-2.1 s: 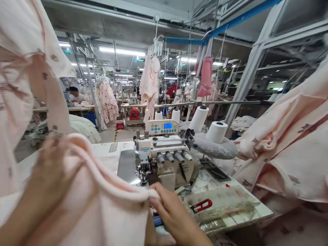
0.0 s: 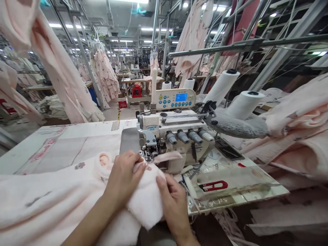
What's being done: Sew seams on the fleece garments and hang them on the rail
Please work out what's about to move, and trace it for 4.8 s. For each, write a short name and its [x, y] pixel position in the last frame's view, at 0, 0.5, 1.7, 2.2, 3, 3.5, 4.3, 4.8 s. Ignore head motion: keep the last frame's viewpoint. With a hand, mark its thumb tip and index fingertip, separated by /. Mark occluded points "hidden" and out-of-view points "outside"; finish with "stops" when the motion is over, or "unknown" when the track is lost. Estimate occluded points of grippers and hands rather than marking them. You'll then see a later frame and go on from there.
pink fleece garment with bear print: [72, 202] [74, 200] [71, 201] [69, 202] [63, 202] [63, 204] [70, 204] [75, 198]
left hand: [142, 163]/[142, 167] [144, 178]/[155, 167] [141, 176]/[154, 165] [141, 175]/[155, 164] [149, 212]/[154, 212] [147, 224]/[158, 216] [142, 209]/[152, 190] [129, 187]/[146, 168]
right hand: [155, 178]/[151, 183] [159, 179]/[161, 175] [159, 174]/[162, 169] [158, 174]/[162, 169] [159, 212]/[158, 208] [163, 225]/[164, 193] [166, 214]/[161, 214] [162, 184]/[158, 181]

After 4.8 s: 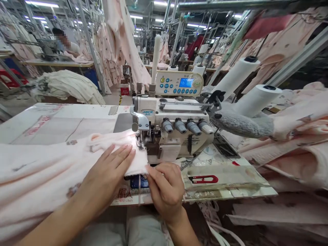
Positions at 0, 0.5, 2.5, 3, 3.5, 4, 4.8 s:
pink fleece garment with bear print: [67, 174] [32, 173] outside outside stops
left hand: [115, 170]/[136, 153] [126, 140]/[135, 133] [80, 152]/[86, 172] unknown
right hand: [149, 171]/[145, 167] [154, 161]/[150, 159] unknown

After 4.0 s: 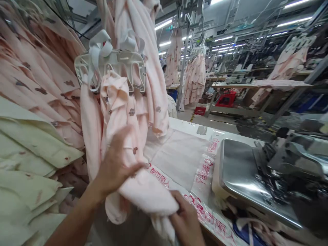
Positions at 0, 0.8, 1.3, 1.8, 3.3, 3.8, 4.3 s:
pink fleece garment with bear print: [123, 150] [126, 155] [135, 173] [195, 184] [193, 165] [190, 164] [189, 165]
left hand: [147, 156]/[137, 124] [105, 200]/[114, 199] [204, 137]/[181, 142] [256, 122]/[235, 130] [270, 185]/[267, 192] [272, 185]/[272, 193] [278, 195]/[273, 198]
right hand: [166, 206]/[161, 201] [182, 203]/[174, 191] outside/[173, 218] outside outside/[311, 205] [299, 219]/[281, 241] [301, 230]/[315, 210]

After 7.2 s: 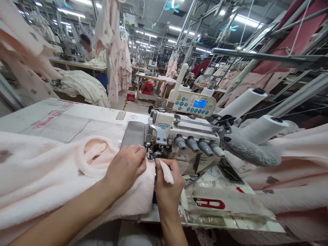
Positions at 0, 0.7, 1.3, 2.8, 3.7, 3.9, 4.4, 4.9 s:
pink fleece garment with bear print: [67, 171] [55, 180] [61, 174] [81, 166] [79, 165] [73, 174] [44, 195] [47, 193]
left hand: [142, 157]/[141, 164] [142, 156]/[142, 162] [142, 157]/[141, 161] [145, 153]/[141, 158] [141, 157]/[143, 155] [138, 205]/[146, 192] [140, 215]/[149, 211] [139, 216]/[152, 212]
right hand: [158, 161]/[158, 164] [160, 163]/[158, 161] [153, 179]/[147, 191] [152, 178]/[149, 189] [154, 184]/[154, 164] [147, 204]/[149, 188] [149, 211]/[143, 222] [149, 224]/[139, 237]

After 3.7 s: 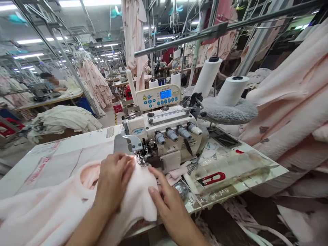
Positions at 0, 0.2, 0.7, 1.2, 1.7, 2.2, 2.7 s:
pink fleece garment with bear print: [69, 208] [66, 221] outside outside [43, 238] [57, 224] [61, 204]
left hand: [132, 170]/[133, 166] [142, 218]/[146, 202] [143, 229]/[151, 220] [140, 231]/[152, 221] [130, 169]/[132, 165] [130, 155]/[130, 154] [127, 140]/[127, 140]
right hand: [153, 190]/[149, 169] [153, 212]/[152, 195] [153, 220]/[153, 232] [155, 233]/outside [167, 213]/[155, 216] [161, 196]/[151, 195] [152, 171]/[149, 173]

